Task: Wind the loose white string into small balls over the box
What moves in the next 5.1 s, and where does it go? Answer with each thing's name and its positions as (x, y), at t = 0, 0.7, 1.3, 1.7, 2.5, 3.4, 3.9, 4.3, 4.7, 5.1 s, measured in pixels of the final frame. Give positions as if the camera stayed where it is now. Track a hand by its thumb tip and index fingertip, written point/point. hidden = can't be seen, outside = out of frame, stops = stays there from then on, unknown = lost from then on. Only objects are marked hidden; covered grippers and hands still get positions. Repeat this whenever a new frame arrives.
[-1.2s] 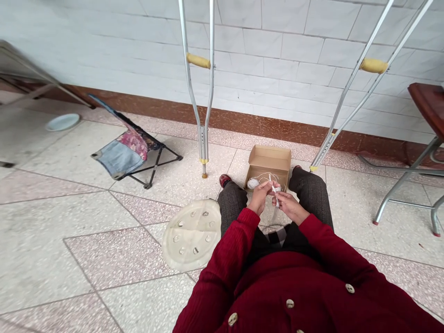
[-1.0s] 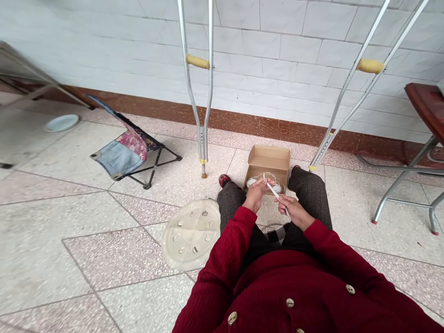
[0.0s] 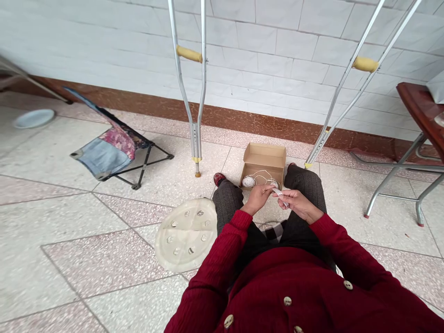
white string bundle: (277, 192) (274, 191) (276, 188) (273, 207) (284, 185) (273, 209) (277, 192) (284, 185) (276, 210) (277, 204)
left hand: (274, 189)/(278, 191) (271, 192)/(272, 200) (276, 204)/(276, 213) (271, 195)/(271, 202) (279, 206)/(277, 215) (272, 202)/(271, 210) (273, 204)/(273, 212) (279, 207)/(277, 216) (272, 202)/(272, 211) (273, 205)/(271, 214)
right hand: (280, 196)/(273, 196) (276, 195)/(271, 194) (278, 190)/(271, 184) (275, 218)/(267, 208) (286, 204)/(280, 179) (283, 231)/(271, 217) (281, 215)/(271, 195) (288, 208)/(277, 182) (288, 235)/(270, 217) (283, 225)/(272, 207)

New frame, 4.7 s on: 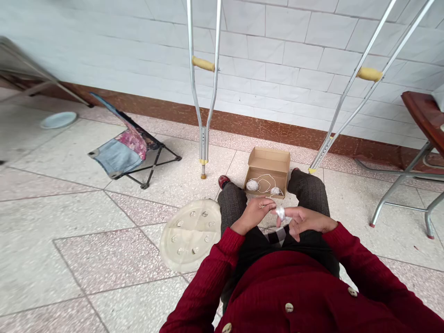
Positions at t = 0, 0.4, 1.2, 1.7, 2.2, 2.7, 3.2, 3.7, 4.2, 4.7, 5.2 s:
white string bundle: (280, 212) (281, 206) (281, 213) (277, 212) (281, 210) (285, 197) (287, 189) (283, 204) (282, 197) (282, 199) (278, 193)
left hand: (277, 204)/(276, 213) (277, 206)/(275, 216) (276, 199)/(276, 206) (273, 203)/(273, 209) (278, 209)/(276, 218) (282, 213)/(280, 222) (282, 211)/(280, 221) (277, 199)/(278, 206) (278, 204)/(283, 197) (273, 198)/(277, 202) (277, 209)/(277, 219)
right hand: (292, 237)/(274, 218) (286, 228)/(276, 210) (290, 236)/(274, 218) (287, 238)/(273, 220) (289, 233)/(275, 214) (288, 222)/(278, 197) (291, 210)/(281, 185) (292, 223)/(279, 208) (289, 213)/(277, 200) (287, 202)/(277, 201) (280, 211)/(272, 190)

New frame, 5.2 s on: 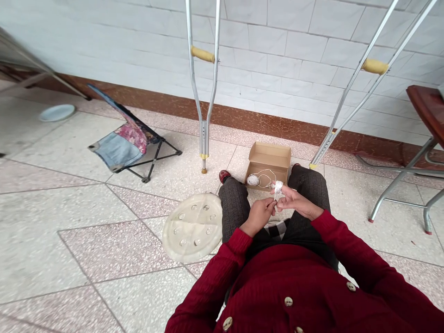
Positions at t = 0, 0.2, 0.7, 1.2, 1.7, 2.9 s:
white string bundle: (278, 188) (278, 192) (278, 198) (278, 200) (277, 196) (276, 209)
left hand: (277, 203)/(277, 213) (273, 201)/(273, 208) (276, 201)/(280, 197) (279, 202)/(283, 204) (275, 197)/(280, 195) (275, 205)/(275, 216)
right hand: (281, 205)/(273, 184) (280, 213)/(272, 196) (281, 200)/(277, 205) (280, 199)/(280, 201) (280, 195)/(279, 192) (281, 207)/(281, 207)

